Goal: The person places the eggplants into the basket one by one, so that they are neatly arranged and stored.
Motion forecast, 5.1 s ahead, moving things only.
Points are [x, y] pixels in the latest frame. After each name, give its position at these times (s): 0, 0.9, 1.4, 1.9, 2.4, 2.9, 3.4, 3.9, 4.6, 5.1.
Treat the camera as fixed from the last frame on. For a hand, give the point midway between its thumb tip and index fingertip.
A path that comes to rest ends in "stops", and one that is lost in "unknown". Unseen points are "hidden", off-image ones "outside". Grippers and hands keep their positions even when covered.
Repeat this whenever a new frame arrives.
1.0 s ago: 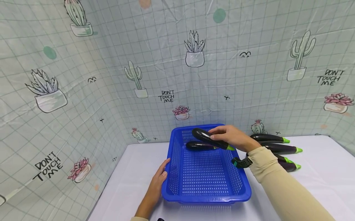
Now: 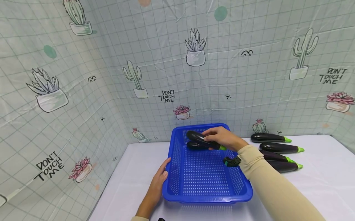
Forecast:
dark purple eggplant with green stem: [204, 140] [203, 141] [200, 143] [201, 145] [202, 148] [203, 150] stops
right hand: [204, 136] [203, 138] [202, 141] [203, 143] [204, 146] [205, 147] [204, 148] [204, 148] [203, 139] [208, 132]

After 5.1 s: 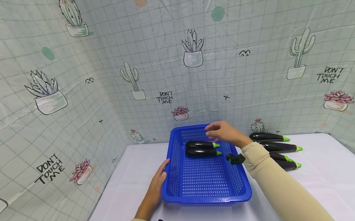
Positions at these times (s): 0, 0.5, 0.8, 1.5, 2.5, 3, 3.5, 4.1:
right hand: [206, 132] [223, 137] [230, 142] [249, 147] [273, 151] [281, 152] [286, 152] [285, 153]

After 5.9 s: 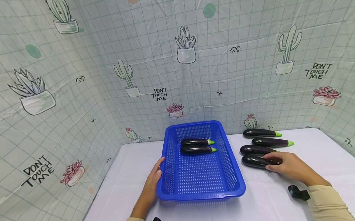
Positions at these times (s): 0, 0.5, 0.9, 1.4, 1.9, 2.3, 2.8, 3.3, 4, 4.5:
dark purple eggplant with green stem: [263, 163] [263, 163] [263, 157] [264, 153] [264, 151] [262, 150] [258, 148] [254, 144] [249, 144] [241, 145]
right hand: [263, 162] [263, 160] [264, 154] [266, 150] [266, 148] [264, 147] [260, 146] [258, 144] [254, 143] [247, 145]

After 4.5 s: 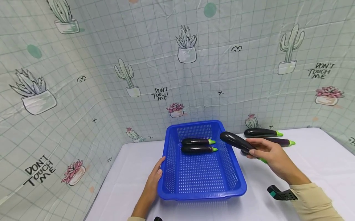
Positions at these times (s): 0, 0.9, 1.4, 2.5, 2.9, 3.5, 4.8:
dark purple eggplant with green stem: [242, 145] [228, 141] [222, 141] [209, 138] [205, 137] [200, 139] [197, 151]
right hand: [248, 145] [234, 141] [227, 139] [214, 135] [210, 134] [205, 137] [200, 147]

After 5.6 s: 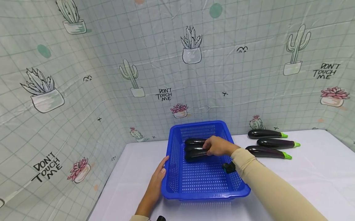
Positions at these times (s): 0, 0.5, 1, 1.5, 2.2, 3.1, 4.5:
right hand: [206, 151] [208, 153] [209, 152] [205, 150] [211, 135] [237, 140] [273, 140]

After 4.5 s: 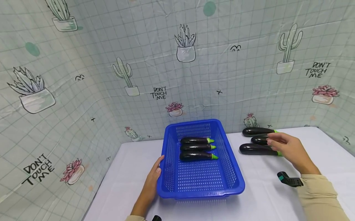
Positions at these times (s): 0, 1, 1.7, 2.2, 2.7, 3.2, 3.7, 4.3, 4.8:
dark purple eggplant with green stem: [261, 150] [261, 150] [261, 150] [260, 149] [260, 149] [261, 149] [260, 146] [258, 144] [258, 143]
right hand: [267, 138] [269, 143] [267, 146] [265, 148] [265, 150] [265, 148] [264, 146] [264, 144] [264, 143]

